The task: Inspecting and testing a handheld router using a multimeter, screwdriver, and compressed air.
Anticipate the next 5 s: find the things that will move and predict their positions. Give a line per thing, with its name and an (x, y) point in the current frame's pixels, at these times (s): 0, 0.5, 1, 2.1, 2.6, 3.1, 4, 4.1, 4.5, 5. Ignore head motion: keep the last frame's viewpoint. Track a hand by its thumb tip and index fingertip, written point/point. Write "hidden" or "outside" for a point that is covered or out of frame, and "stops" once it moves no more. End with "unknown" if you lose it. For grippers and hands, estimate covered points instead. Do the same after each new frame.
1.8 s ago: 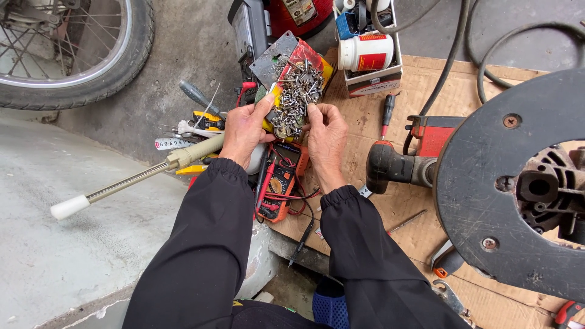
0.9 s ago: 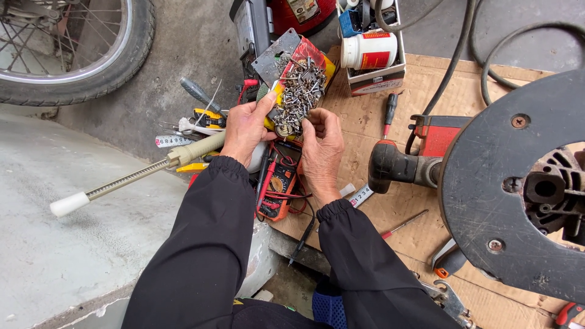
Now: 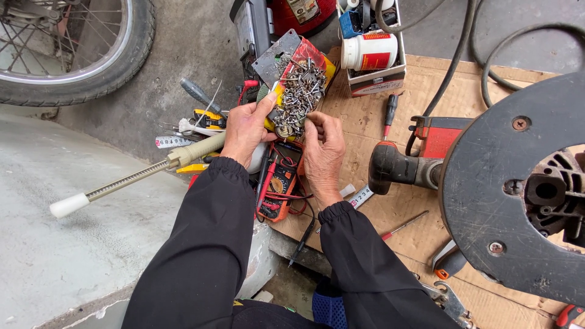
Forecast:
right hand: (309, 121)/(310, 115) (309, 120)/(314, 106) (289, 124)/(285, 100) (295, 119)/(290, 109) (311, 116)/(308, 103) (310, 117)/(304, 98) (305, 114)/(301, 84) (310, 114)/(305, 88) (305, 116)/(296, 96) (301, 113)/(300, 108)

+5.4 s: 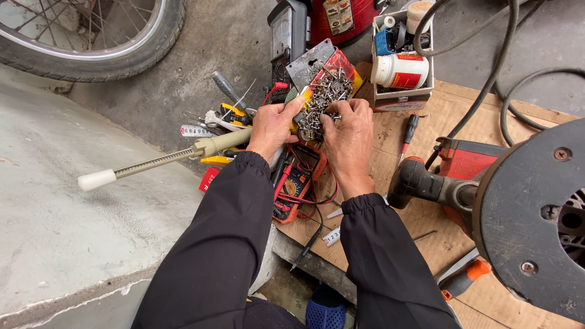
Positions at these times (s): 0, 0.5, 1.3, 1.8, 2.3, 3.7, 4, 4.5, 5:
yellow and red tin of screws: (323, 88) (322, 88) (323, 90) (320, 92) (322, 95) (301, 168) stops
small screw: hidden hidden hidden (350, 115) (344, 138) outside outside outside hidden
left hand: (303, 104)/(300, 115) (303, 103)/(300, 115) (304, 102)/(300, 115) (299, 104)/(296, 116) (304, 107)/(301, 122) (339, 227)/(336, 196) outside outside outside/(456, 317)
right hand: (323, 118)/(329, 114) (332, 109)/(330, 111) (332, 111)/(334, 112) (355, 118)/(356, 117) (354, 139)/(356, 138) outside outside outside outside

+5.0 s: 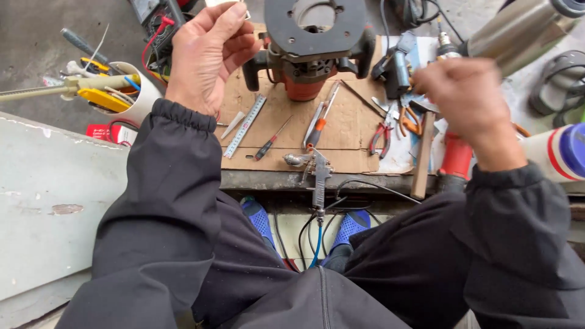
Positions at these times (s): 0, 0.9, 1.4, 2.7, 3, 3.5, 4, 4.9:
small screw: hidden hidden outside (285, 16) (289, 18) (289, 15) (307, 16) outside
long screwdriver with black and red handle: (271, 142) (255, 142) outside (377, 11) (372, 15) (374, 17) (400, 24) outside
left hand: (237, 18)/(242, 6) outside/(218, 4) outside (274, 7)/(286, 19) (280, 7)/(291, 19) (281, 6)/(289, 21) (296, 7)/(321, 25) (242, 16)/(242, 3)
right hand: (417, 73)/(420, 91) (259, 141)/(255, 137) outside outside outside outside (324, 5)/outside outside

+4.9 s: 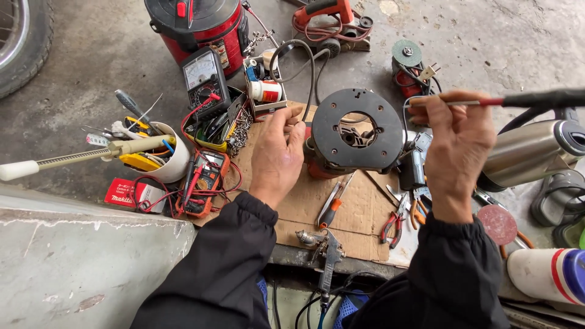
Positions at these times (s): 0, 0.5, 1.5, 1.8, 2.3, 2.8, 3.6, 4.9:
small screw: (406, 106) (388, 102) (380, 107) hidden hidden hidden hidden hidden
long screwdriver with black and red handle: (501, 101) (454, 71) (420, 69) (416, 68) (415, 66) (418, 68) (408, 77) (427, 56)
left hand: (299, 125)/(300, 111) (339, 150)/(314, 108) (337, 148)/(315, 106) (338, 149)/(315, 107) (338, 149)/(315, 107) (338, 149)/(315, 106) (339, 148)/(317, 108) (336, 144)/(314, 105)
right hand: (429, 97)/(438, 96) (403, 83)/(407, 83) (384, 89)/(384, 90) (384, 91)/(385, 95) (381, 90)/(391, 95) (387, 89)/(391, 91) (386, 102)/(380, 96) (396, 80)/(389, 86)

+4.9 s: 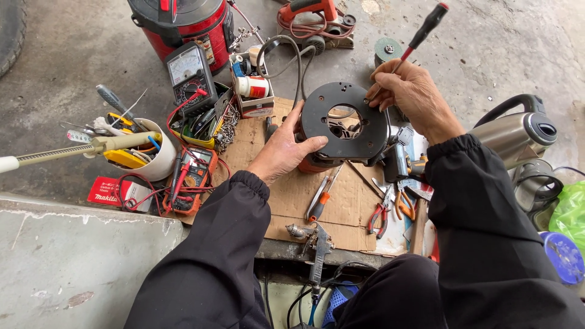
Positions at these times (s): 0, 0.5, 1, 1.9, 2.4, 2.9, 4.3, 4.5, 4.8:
long screwdriver with black and red handle: (408, 52) (434, 57) (442, 120) (414, 121) (413, 119) (411, 120) hidden (420, 145) (437, 146)
left hand: (324, 137)/(302, 100) (329, 140)/(301, 99) (363, 101)/(368, 102) (369, 99)/(366, 97) (375, 99)/(371, 99) (307, 62)/(294, 61) (224, 127)/(220, 129) (220, 131)/(222, 122) (242, 130)/(244, 115)
right hand: (379, 75)/(373, 81) (406, 75)/(397, 75) (416, 128)/(406, 125) (398, 130)/(389, 124) (398, 129)/(388, 121) (393, 132)/(386, 127) unknown

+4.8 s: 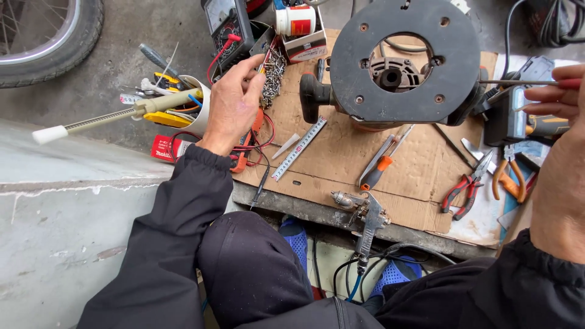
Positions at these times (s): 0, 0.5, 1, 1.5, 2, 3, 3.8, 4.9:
long screwdriver with black and red handle: (559, 83) outside (520, 65) (521, 69) (507, 75) (476, 64) (468, 60) hidden
left hand: (260, 76)/(265, 57) (266, 63)/(260, 31) (326, 91)/(335, 85) (332, 89)/(336, 76) (339, 60)/(324, 40) (341, 45)/(346, 17) (342, 44)/(345, 18) (318, 84)/(324, 44)
right hand: outside/(556, 79) outside (553, 6)/outside (554, 11)/outside (527, 31)/(554, 1) (476, 50)/(497, 24) (465, 34)/(487, 17) (470, 188)/(454, 196)

